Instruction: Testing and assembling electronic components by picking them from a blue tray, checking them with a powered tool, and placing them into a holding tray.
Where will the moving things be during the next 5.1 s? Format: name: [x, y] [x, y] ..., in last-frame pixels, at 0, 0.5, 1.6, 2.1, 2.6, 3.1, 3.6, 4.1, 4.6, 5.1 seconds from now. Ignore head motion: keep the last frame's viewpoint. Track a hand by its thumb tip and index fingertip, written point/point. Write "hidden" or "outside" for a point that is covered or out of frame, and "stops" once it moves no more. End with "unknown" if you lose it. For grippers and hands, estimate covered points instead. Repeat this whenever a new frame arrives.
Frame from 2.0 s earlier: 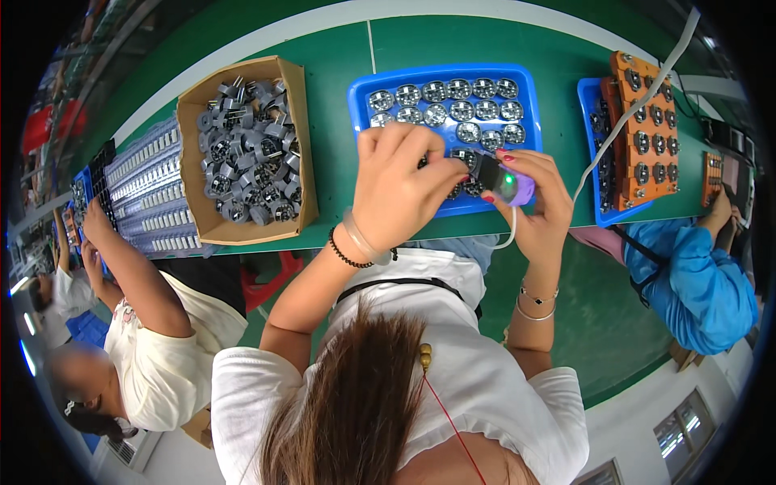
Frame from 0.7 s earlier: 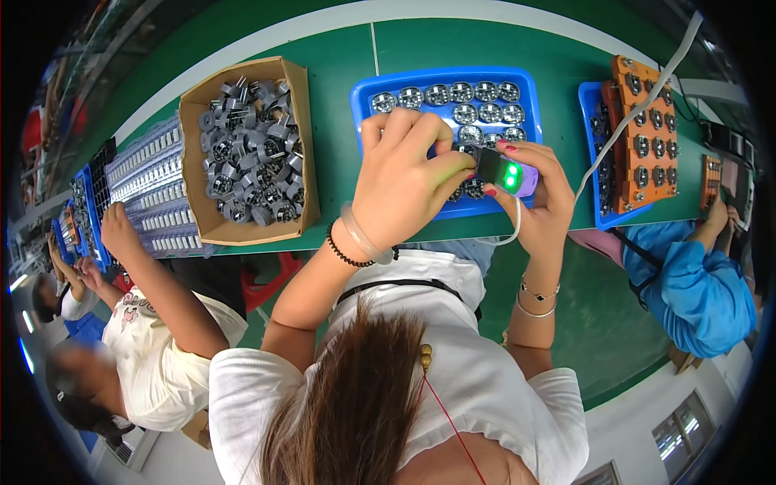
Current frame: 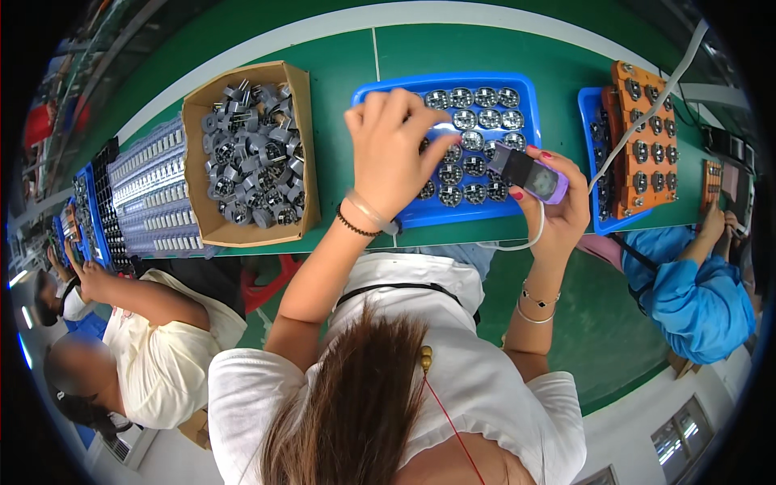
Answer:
purple corded tester: [533, 176] [524, 161] [542, 175] [533, 172] [496, 172] [502, 181] [537, 178] [504, 152] [533, 159] [527, 166]
round circuit component: hidden [472, 139] [449, 130] stops
round circuit component: hidden hidden hidden hidden [428, 147] [451, 153] stops
round circuit component: hidden hidden hidden hidden hidden hidden [440, 112] [462, 129] [439, 114] [440, 111]
left hand: [452, 144]/[447, 127] [451, 145]/[452, 139] [445, 134]/[448, 130] [440, 152]/[443, 135] [419, 164]/[418, 156] [440, 173]/[440, 164] [432, 119]/[432, 103] [444, 139]/[447, 132] [432, 136]/[436, 125] [413, 122]/[407, 106]
right hand: [503, 191]/[541, 154] [496, 176]/[530, 139] [510, 189]/[553, 154] [502, 189]/[542, 153] [473, 188]/[500, 150] [470, 195]/[502, 158] [503, 189]/[546, 155] [483, 165]/[508, 127] [494, 172]/[537, 137] [494, 182]/[534, 145]

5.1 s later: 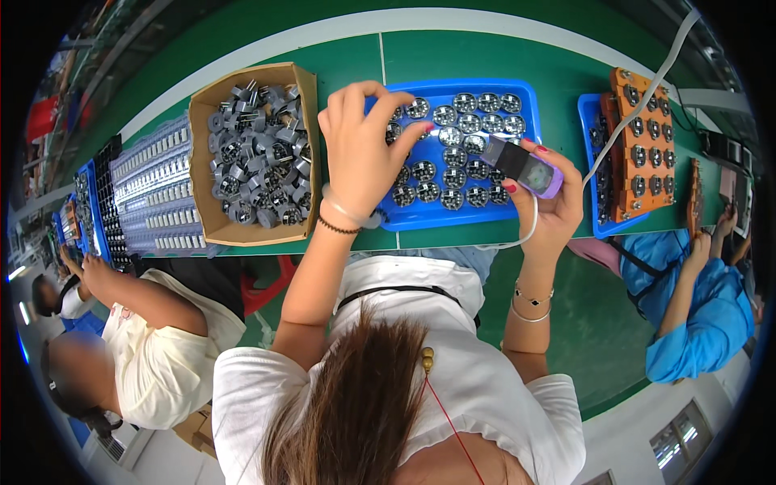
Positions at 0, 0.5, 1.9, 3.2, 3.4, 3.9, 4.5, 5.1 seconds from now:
purple corded tester: [529, 170] [497, 174] [490, 196] [493, 210] [524, 204] [462, 218] [522, 209] [467, 208]
round circuit component: [393, 131] [450, 150] [421, 129] stops
round circuit component: hidden hidden [449, 180] [452, 196] [452, 198] [452, 198] [452, 198] hidden
round circuit component: hidden hidden hidden [441, 195] [427, 175] stops
left hand: [418, 127]/[412, 111] [445, 176]/[449, 166] [441, 196]/[444, 185] [430, 211]/[429, 202] [427, 191]/[425, 182] [411, 220]/[411, 211] [422, 214]/[423, 206] [416, 209]/[418, 200]
right hand: [496, 185]/[536, 149] [468, 189]/[493, 151] [466, 209]/[491, 171] [468, 228]/[495, 192] [493, 219]/[529, 183] [445, 236]/[457, 203] [489, 226]/[523, 190] [448, 223]/[465, 187]

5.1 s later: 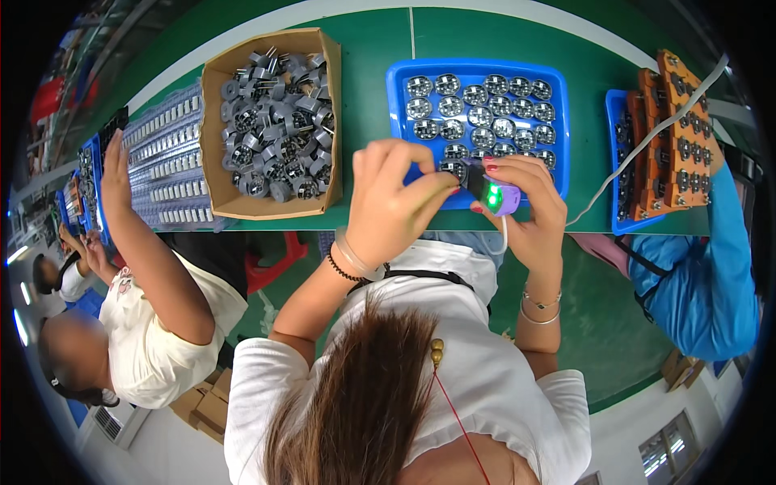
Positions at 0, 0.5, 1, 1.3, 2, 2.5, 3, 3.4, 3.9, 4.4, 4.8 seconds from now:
purple corded tester: [493, 192] [518, 186] [509, 172] [490, 176] [519, 166] [494, 165] [525, 162] [505, 141] [570, 154] [657, 250] [672, 219]
round circuit component: [452, 172] [429, 178] [429, 179] [429, 179] [429, 179] [429, 179] [429, 179] [429, 179] [429, 179] hidden hidden
round circuit component: [426, 130] [426, 130] [421, 135] [451, 157] [423, 155] [423, 155] [423, 155] [423, 155] [423, 155] hidden hidden
round circuit component: [418, 109] [418, 109] [418, 109] [418, 109] [418, 108] [456, 150] [426, 133] [426, 133] [426, 133] hidden hidden
round circuit component: [418, 87] [418, 87] [418, 87] [418, 87] [418, 87] [418, 87] [418, 87] [455, 112] [421, 95] hidden hidden
left hand: [439, 189]/[443, 180] [425, 192]/[424, 184] [422, 152]/[422, 140] [445, 181]/[445, 171] [416, 127]/[415, 115] [447, 165]/[447, 154] [426, 123]/[421, 111] [438, 126]/[441, 118] [419, 111]/[419, 102] [390, 186]/[367, 138] [392, 170]/[376, 124]
right hand: [472, 206]/[494, 169] [483, 203]/[510, 165] [483, 190]/[509, 150] [464, 194]/[485, 152] [491, 183]/[521, 143] [470, 179]/[493, 137] [496, 176]/[531, 138] [486, 156]/[511, 117] [543, 162]/[581, 139] [671, 237]/[670, 230] [683, 193]/[676, 184]

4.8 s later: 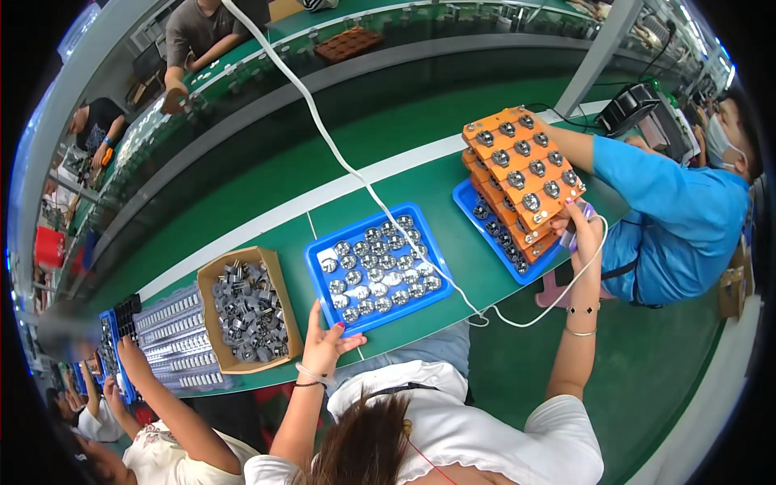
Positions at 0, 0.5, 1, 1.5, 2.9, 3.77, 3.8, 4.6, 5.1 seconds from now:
purple corded tester: [577, 228] [571, 222] [586, 239] [539, 213] [486, 211] [483, 215] [490, 212] [477, 251] [502, 239]
blue plastic tray of round components: [378, 269] [343, 189] [278, 144] [290, 125] stops
orange holding tray: [524, 164] [525, 166] [521, 186] [460, 188] [405, 261] stops
left hand: [340, 326]/[321, 298] [309, 246]/[293, 218] [258, 190]/[250, 172] [282, 171]/[269, 148] [428, 232]/[429, 227] [438, 242]/[440, 232] [436, 241]/[438, 231] [446, 260]/[445, 243] [445, 274]/[444, 252]
right hand: [568, 201]/[563, 200] [567, 197]/[566, 196] [582, 218]/[579, 199] [529, 201]/[519, 183] [467, 216]/[477, 204] [458, 226]/[469, 213] [464, 222]/[473, 212] [453, 270]/[466, 238] [479, 256]/[491, 231]

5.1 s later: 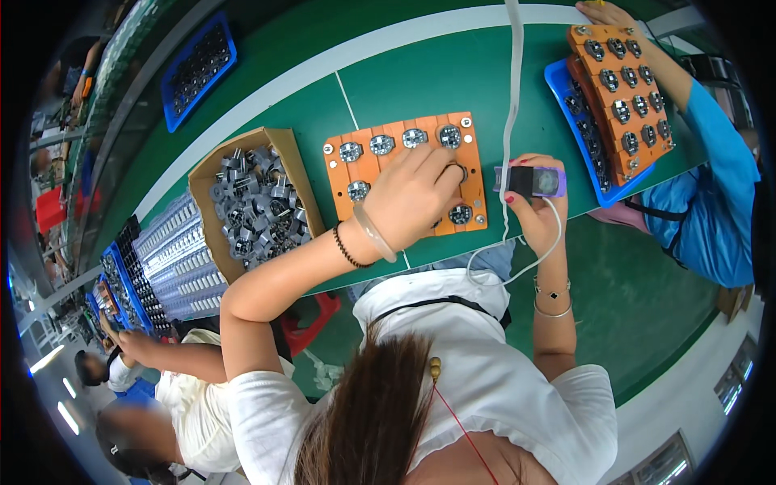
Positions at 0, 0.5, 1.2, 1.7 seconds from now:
purple corded tester: [535, 181] [508, 208] [533, 195] [498, 210]
left hand: [453, 204]/[456, 181] [455, 228]/[458, 214] [442, 225]/[441, 209] [431, 224]/[437, 209]
right hand: [499, 193]/[523, 164] [483, 224]/[496, 191] [503, 208]/[518, 175] [466, 226]/[480, 191]

